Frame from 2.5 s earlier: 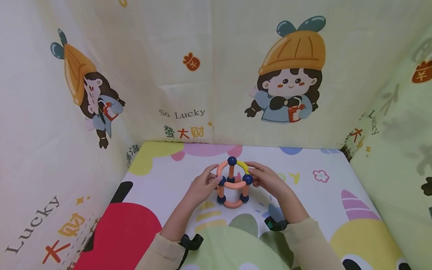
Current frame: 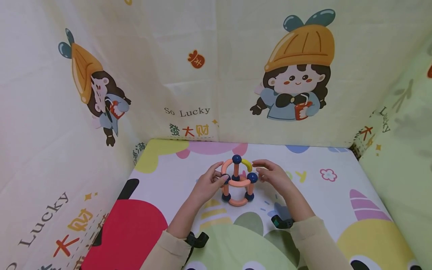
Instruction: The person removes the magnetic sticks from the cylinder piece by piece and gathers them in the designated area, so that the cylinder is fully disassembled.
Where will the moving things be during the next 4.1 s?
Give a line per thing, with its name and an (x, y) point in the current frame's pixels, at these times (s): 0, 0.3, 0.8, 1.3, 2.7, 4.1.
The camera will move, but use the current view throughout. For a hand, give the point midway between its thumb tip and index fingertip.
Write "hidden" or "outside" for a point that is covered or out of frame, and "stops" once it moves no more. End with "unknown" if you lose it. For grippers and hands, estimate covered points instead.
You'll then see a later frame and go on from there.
yellow curved magnetic stick: (248, 164) (248, 164) (248, 164) (248, 164) (255, 175) (253, 182)
dark blue magnetic ball: (237, 159) (237, 159) (237, 159) (238, 159) (246, 163) (248, 168)
pink straight magnetic stick: (236, 170) (236, 170) (236, 170) (237, 170) (244, 174) (245, 178)
left hand: (226, 170) (226, 170) (226, 192) (229, 198) (224, 192) (224, 183)
right hand: (255, 167) (257, 166) (250, 177) (242, 181) (248, 189) (247, 195)

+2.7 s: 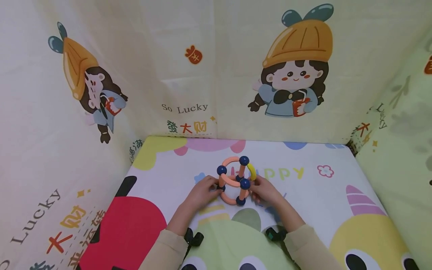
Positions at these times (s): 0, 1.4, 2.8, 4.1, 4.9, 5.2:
yellow curved magnetic stick: (252, 172) (251, 179) (250, 179) (256, 179) (271, 179) (273, 181)
left hand: (222, 189) (222, 180) (222, 165) stops
right hand: (246, 186) (245, 192) (249, 175) (256, 171) (280, 174) (281, 177)

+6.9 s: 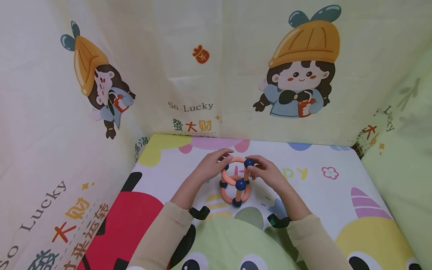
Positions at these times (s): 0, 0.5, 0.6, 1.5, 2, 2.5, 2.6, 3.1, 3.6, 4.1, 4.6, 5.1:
dark blue magnetic ball: (249, 163) (249, 163) (249, 163) (248, 163) (248, 162) (247, 162) (247, 162) (247, 161) (253, 156) (276, 156) (275, 168) (274, 171)
left hand: (234, 155) (237, 158) (236, 158) (236, 159) (235, 157) (220, 167) (220, 173) (225, 178) stops
right hand: (247, 163) (246, 163) (246, 163) (246, 163) (246, 163) (245, 162) (245, 161) (246, 159) (252, 155) (274, 155) (275, 169) (275, 171)

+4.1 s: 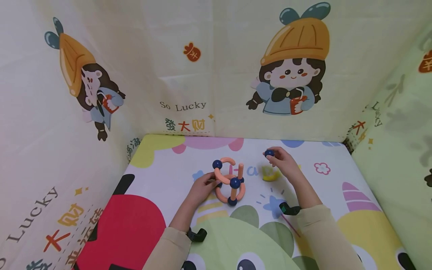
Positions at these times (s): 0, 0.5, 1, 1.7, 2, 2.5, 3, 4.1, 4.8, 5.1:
dark blue magnetic ball: (269, 154) (269, 166) (268, 168) stops
pink straight magnetic stick: (240, 171) (240, 171) (240, 170) (239, 171) (240, 171) (240, 172) (241, 172) (259, 173) (273, 181) (275, 183)
right hand: (268, 153) (269, 166) (269, 169) (260, 161) (247, 168) (238, 171) (239, 171) (257, 172) (278, 182) (279, 184)

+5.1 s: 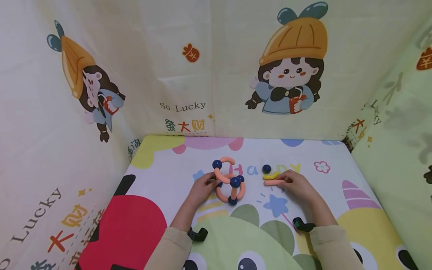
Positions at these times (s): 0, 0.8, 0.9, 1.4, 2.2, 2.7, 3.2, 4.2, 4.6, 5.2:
pink curved magnetic stick: (229, 159) (229, 159) (229, 159) (229, 159) (232, 159) (237, 159) (241, 162) stops
left hand: (219, 177) (220, 177) (220, 178) (219, 179) (221, 178) (224, 176) (227, 175) (226, 196) stops
right hand: (279, 183) (267, 174) (261, 174) (240, 176) (239, 180) (242, 183) (243, 187) (244, 166) (238, 161) (235, 161)

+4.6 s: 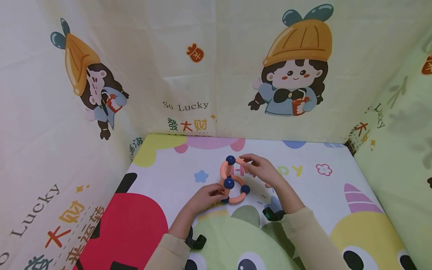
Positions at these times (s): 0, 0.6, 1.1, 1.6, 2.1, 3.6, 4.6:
pink curved magnetic stick: (243, 163) (242, 163) (241, 164) (256, 167) (279, 186) (274, 190) (274, 190)
left hand: (227, 197) (226, 196) (226, 196) (226, 196) (226, 196) (226, 196) (223, 162)
right hand: (240, 161) (237, 162) (236, 161) (257, 162) (286, 180) (273, 172) (233, 158)

